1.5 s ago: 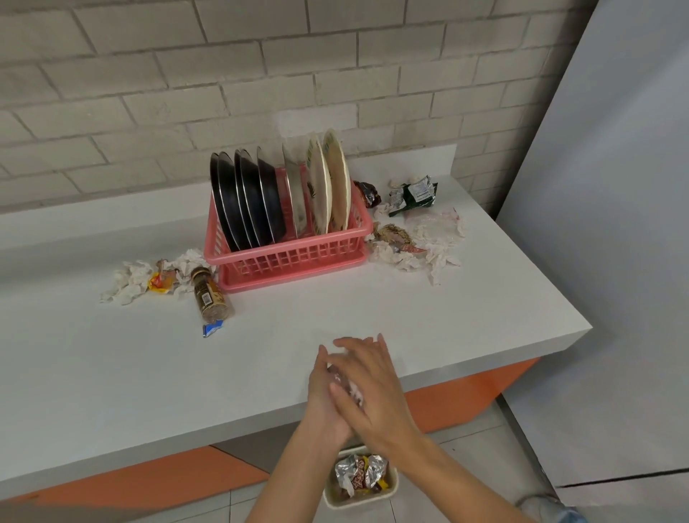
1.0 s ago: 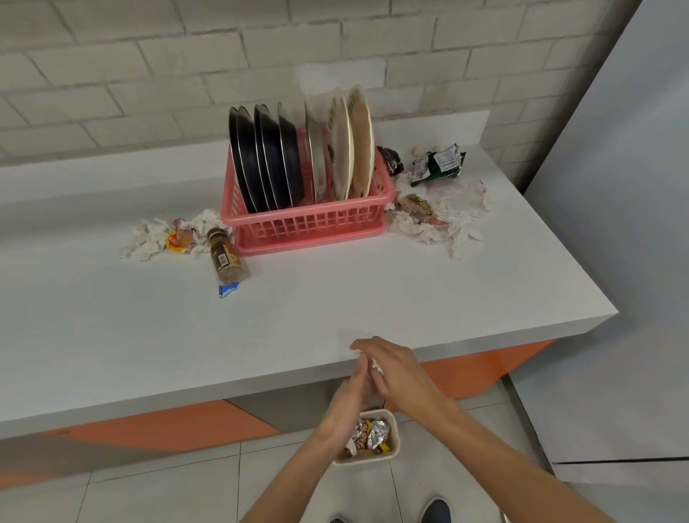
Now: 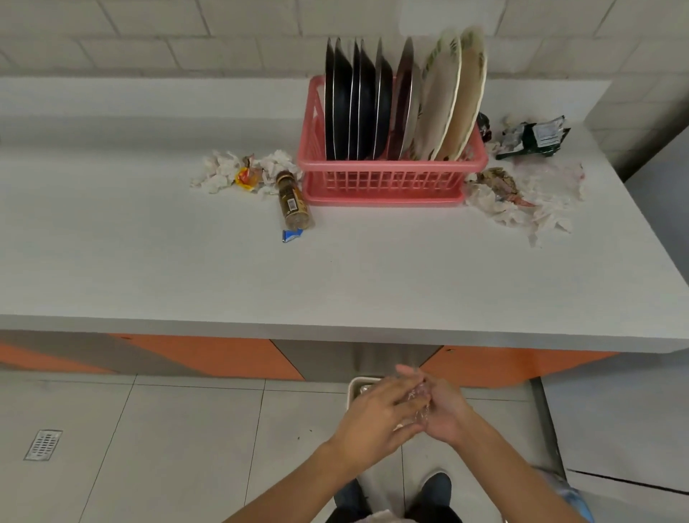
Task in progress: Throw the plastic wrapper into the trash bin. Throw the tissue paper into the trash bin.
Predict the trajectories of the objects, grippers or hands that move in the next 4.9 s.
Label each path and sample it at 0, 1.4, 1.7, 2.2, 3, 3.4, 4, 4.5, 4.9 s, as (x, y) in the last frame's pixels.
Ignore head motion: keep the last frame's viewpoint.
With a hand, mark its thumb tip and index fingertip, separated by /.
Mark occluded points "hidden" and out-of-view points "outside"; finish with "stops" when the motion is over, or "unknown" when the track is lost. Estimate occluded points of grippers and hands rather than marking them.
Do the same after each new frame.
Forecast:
crumpled clear plastic wrapper: (418, 401) (394, 431) (411, 454) (373, 420) (377, 400) (369, 404) stops
left hand: (425, 425)/(430, 400) (405, 436)/(404, 432) (420, 463)/(417, 459) (376, 429)/(374, 422) (370, 399)/(376, 393) (365, 401)/(367, 401) (370, 402)/(365, 404) (409, 394)/(415, 393) (476, 358)/(484, 346)
right hand: (406, 372)/(391, 375) (450, 465)/(444, 460) (460, 473)/(451, 467) (427, 439)/(420, 421) (408, 399)/(415, 380) (407, 398)/(413, 381) (404, 399)/(412, 380) (423, 388)/(417, 384) (505, 355)/(495, 349)

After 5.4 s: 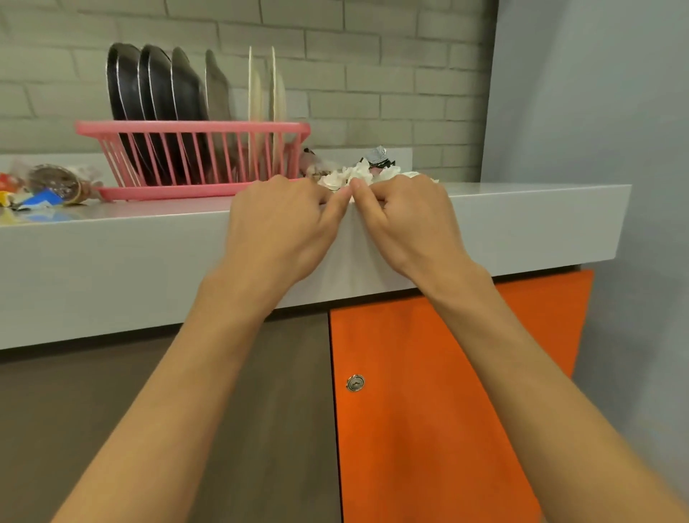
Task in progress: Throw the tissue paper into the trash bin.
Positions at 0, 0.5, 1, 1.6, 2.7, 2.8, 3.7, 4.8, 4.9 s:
thin clear plastic film: hidden hidden hidden hidden (349, 119) (343, 156) (339, 142) outside outside
white tissue paper: (399, 189) (399, 189) (399, 189) (399, 189) (408, 171) (406, 170) (420, 176) (289, 351) (321, 416)
left hand: (349, 179)/(319, 222) (329, 187)/(333, 203) (299, 188)/(323, 199) (304, 182)/(322, 181) (347, 137)/(345, 128) (343, 173)/(334, 164) (335, 155)/(326, 151) outside/(2, 271) outside/(21, 338)
right hand: (357, 174)/(386, 226) (367, 203)/(353, 201) (350, 170)/(365, 196) (371, 160)/(364, 187) (420, 172)/(422, 153) (418, 172)/(422, 148) (402, 167)/(424, 163) (268, 320)/(263, 366) (297, 380)/(298, 431)

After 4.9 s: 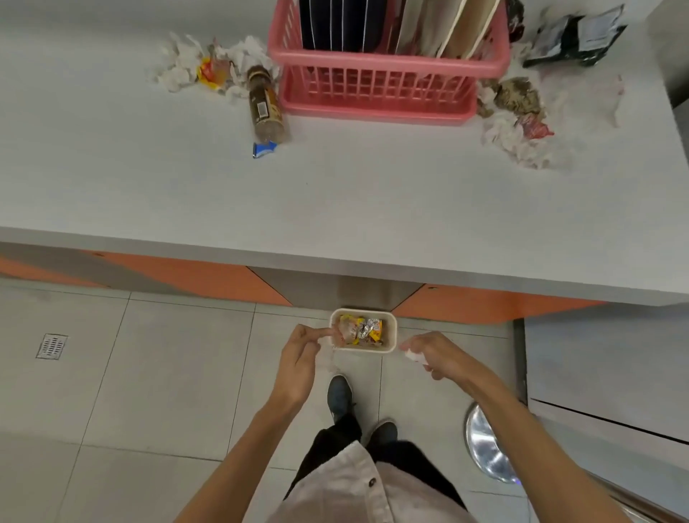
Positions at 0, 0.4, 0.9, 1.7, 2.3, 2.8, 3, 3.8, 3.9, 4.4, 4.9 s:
thin clear plastic film: (332, 338) (351, 345) (352, 330) (347, 332) (347, 332) (347, 332) (347, 332) (347, 332) (347, 332) (347, 332) hidden
white tissue paper: (416, 356) (420, 364) (385, 340) (381, 324) (380, 329) (380, 329) (380, 329) (380, 329) (380, 329) (380, 329) hidden
white tissue paper: (517, 142) (517, 142) (517, 142) (517, 142) (517, 142) (517, 142) (517, 142) (517, 142) (517, 142) (517, 142) (521, 168)
left hand: (312, 343)/(338, 334) (351, 356)/(354, 333) (358, 334)/(356, 330) (369, 348)/(371, 343) (372, 350)/(379, 354) (388, 411)/(408, 416) (399, 448)/(419, 456) (513, 432)/(537, 446) (539, 406)/(564, 419) (542, 207)/(555, 194) (528, 177)/(526, 159)
right hand: (412, 348)/(407, 356) (422, 366)/(416, 356) (380, 345)/(381, 338) (375, 328)/(382, 319) (392, 349)/(389, 350) (422, 411)/(413, 409) (434, 459)/(424, 457) (575, 445)/(563, 454) (596, 416)/(582, 423) (610, 242)/(595, 246) (601, 181)/(592, 182)

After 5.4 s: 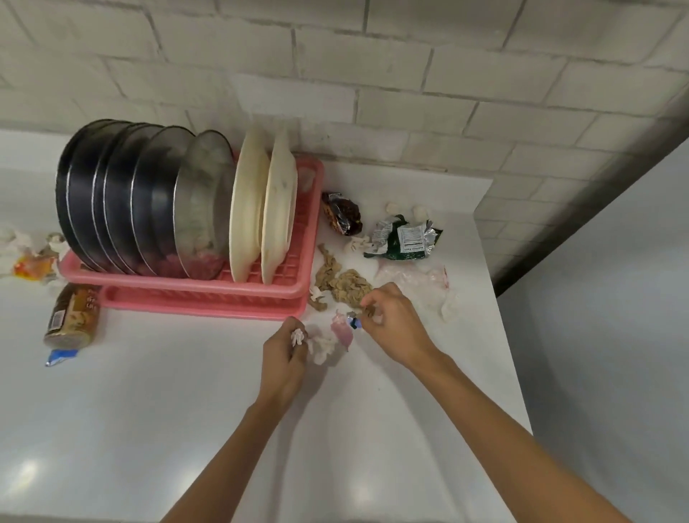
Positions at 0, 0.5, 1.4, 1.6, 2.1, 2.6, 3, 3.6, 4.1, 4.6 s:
white tissue paper: (312, 344) (306, 343) (315, 349) (312, 349) (342, 355) (338, 364) (327, 366) (332, 362) (336, 372) (342, 379)
crumpled brown tissue paper: (350, 287) (346, 303) (381, 358) (388, 361) (390, 347) (398, 388) (384, 377) (377, 364) (385, 372) (362, 360)
small red wrapper: (342, 329) (351, 332) (366, 345) (378, 353) hidden hidden hidden hidden hidden hidden
left hand: (300, 349)/(304, 345) (321, 342)/(316, 333) (312, 347)/(325, 347) (323, 345)/(317, 351) (345, 356)/(345, 349) (354, 369)/(349, 360) (342, 361)/(344, 367) (351, 354)/(348, 365) (351, 361)/(340, 378) (358, 373)/(340, 387)
right hand: (361, 315)/(362, 305) (348, 318)/(339, 299) (354, 317)/(378, 338) (363, 330)/(377, 338) (361, 340)/(371, 354) (379, 351)/(393, 370) (380, 377)/(361, 363) (374, 368)/(354, 358) (366, 350)/(372, 376) (354, 361)/(347, 346)

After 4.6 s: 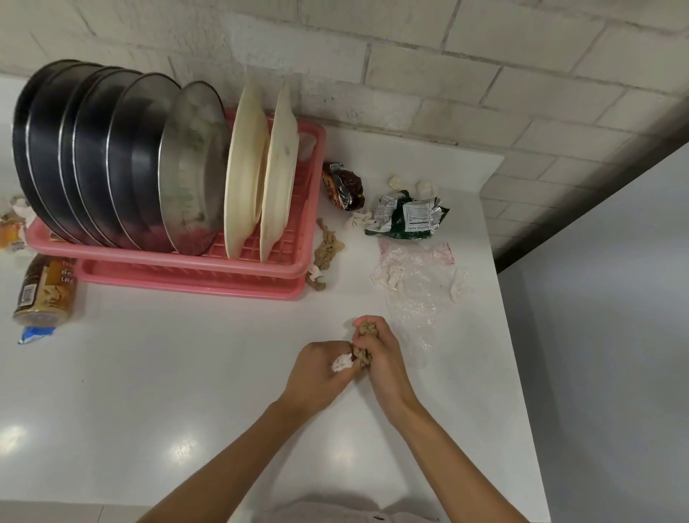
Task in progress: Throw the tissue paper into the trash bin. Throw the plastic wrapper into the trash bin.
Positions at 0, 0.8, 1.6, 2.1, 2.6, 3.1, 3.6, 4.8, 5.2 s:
white tissue paper: (342, 362) (351, 368) outside outside outside (241, 465) (248, 468) stops
crumpled brown tissue paper: (364, 345) (388, 386) outside outside outside (268, 490) (264, 464) stops
left hand: (359, 357)/(340, 371) (356, 383)/(347, 391) outside outside outside (240, 481)/(240, 474) (231, 489)/(235, 482) outside outside
right hand: (357, 346)/(349, 330) (368, 378)/(371, 413) outside outside outside (259, 490)/(261, 487) (259, 488)/(260, 487) outside outside

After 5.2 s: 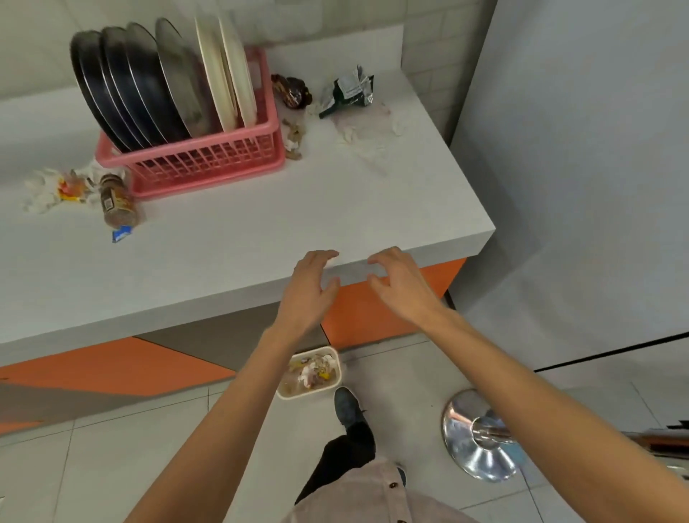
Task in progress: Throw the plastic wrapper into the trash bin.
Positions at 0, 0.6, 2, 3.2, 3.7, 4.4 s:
clear plastic bag with red strip: (365, 127) (365, 127) (364, 168) (392, 157) (396, 184) (417, 165)
small clear plastic scrap: hidden hidden hidden (316, 148) (360, 199) (353, 194)
left hand: (335, 276)/(335, 252) (352, 206)/(335, 179) (357, 204)/(334, 175) (317, 134)/(322, 132) (369, 221)/(362, 212) (355, 199)/(353, 194)
right hand: (369, 272)/(367, 259) (367, 216)/(379, 184) (374, 158)/(376, 151) (384, 139)/(385, 140) (396, 180)/(394, 173) (399, 165)/(409, 165)

